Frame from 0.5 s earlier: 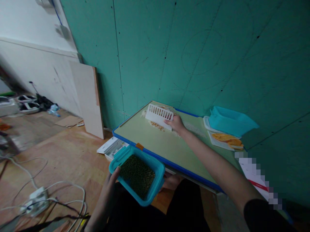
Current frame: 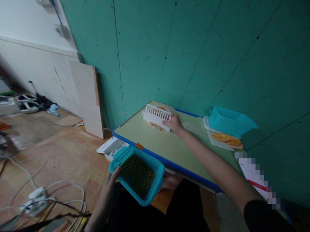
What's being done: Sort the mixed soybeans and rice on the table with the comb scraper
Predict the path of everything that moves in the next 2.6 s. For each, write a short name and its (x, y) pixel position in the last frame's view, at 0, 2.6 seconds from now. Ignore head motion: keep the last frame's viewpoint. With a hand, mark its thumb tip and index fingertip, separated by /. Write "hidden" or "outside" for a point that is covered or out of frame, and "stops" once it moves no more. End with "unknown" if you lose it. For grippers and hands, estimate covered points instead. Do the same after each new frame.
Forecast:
white slotted comb scraper: (157, 117) (185, 139)
right hand: (162, 122)/(161, 120) (193, 147)/(190, 146)

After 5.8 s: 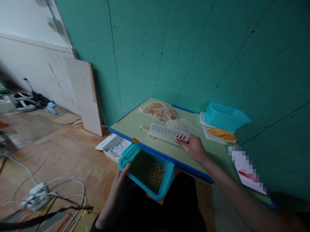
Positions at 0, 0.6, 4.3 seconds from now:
white slotted comb scraper: (168, 134) (168, 136) (170, 123)
right hand: (176, 140)/(174, 139) (176, 141)/(173, 141) (175, 128)/(176, 126)

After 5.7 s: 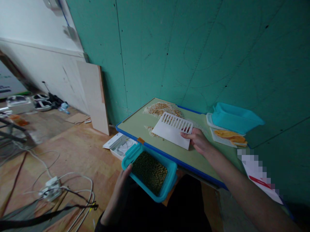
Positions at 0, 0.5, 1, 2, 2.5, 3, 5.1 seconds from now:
white slotted comb scraper: (173, 130) (172, 130) (171, 131) (167, 134) (172, 128) (173, 127) (170, 131)
right hand: (179, 134)/(179, 130) (178, 135)/(178, 130) (178, 135)/(178, 131) (175, 139)/(174, 135) (177, 133)/(177, 129) (177, 131)/(178, 127) (175, 134)/(176, 131)

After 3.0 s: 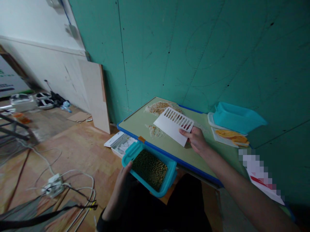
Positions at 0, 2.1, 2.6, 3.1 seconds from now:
white slotted comb scraper: (174, 126) (171, 130) (167, 130) (162, 129)
right hand: (178, 130)/(179, 126) (176, 133)/(177, 130) (173, 134)/(173, 130) (168, 133)/(168, 130)

